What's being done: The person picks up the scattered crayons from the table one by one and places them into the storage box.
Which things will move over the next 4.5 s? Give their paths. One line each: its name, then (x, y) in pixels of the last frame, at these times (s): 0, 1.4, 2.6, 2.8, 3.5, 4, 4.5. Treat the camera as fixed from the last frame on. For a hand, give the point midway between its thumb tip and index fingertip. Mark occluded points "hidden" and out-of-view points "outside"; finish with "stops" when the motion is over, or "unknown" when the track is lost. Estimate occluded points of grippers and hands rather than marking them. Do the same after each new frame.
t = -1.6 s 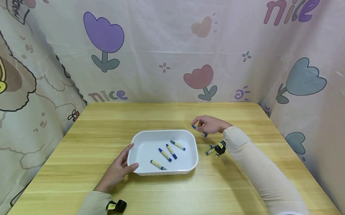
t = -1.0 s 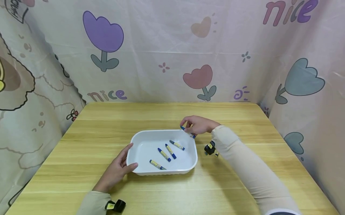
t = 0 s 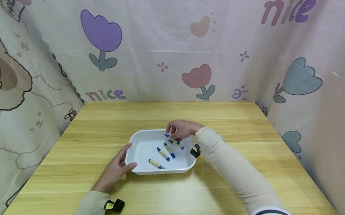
blue crayon with yellow wrapper: (172, 139) (175, 146) stops
teal crayon with yellow wrapper: hidden (213, 144) (213, 144) (212, 142) (212, 138) (206, 133) (199, 130)
right hand: (165, 137) (193, 129) (210, 143) (209, 142) (206, 137) (199, 131) (192, 128)

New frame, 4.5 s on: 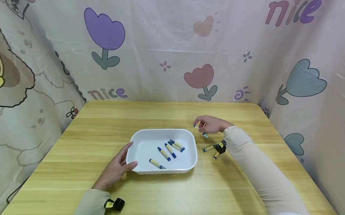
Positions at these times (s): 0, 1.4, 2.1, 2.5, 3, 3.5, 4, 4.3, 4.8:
teal crayon with yellow wrapper: (201, 131) (172, 137) (165, 142) (165, 149) stops
right hand: (193, 128) (165, 137) (158, 141) (164, 138) (178, 132) (192, 128) (203, 135) (205, 141) (207, 150)

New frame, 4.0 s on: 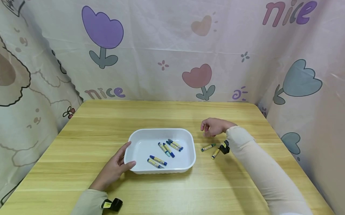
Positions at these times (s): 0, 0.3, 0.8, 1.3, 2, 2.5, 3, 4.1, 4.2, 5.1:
green crayon with yellow wrapper: (209, 147) (209, 147) (208, 148) (204, 143) (199, 134) (194, 131) (187, 131) (170, 138) (167, 139) (163, 152)
right hand: (201, 135) (203, 140) (205, 149) (200, 144) (192, 132) (186, 129) (178, 129) (161, 138) (159, 140) (169, 133)

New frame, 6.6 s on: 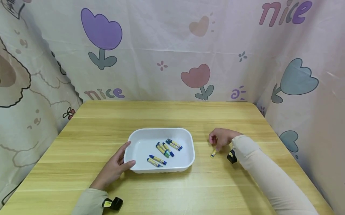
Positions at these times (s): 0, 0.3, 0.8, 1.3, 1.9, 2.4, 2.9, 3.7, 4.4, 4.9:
yellow crayon: (215, 152) (214, 153) (214, 154) (208, 145) (204, 135) (200, 131) (194, 130) (176, 134) (165, 137) (157, 155)
right hand: (213, 149) (210, 151) (213, 152) (211, 147) (202, 134) (197, 127) (185, 125) (167, 130) (155, 136) (156, 137)

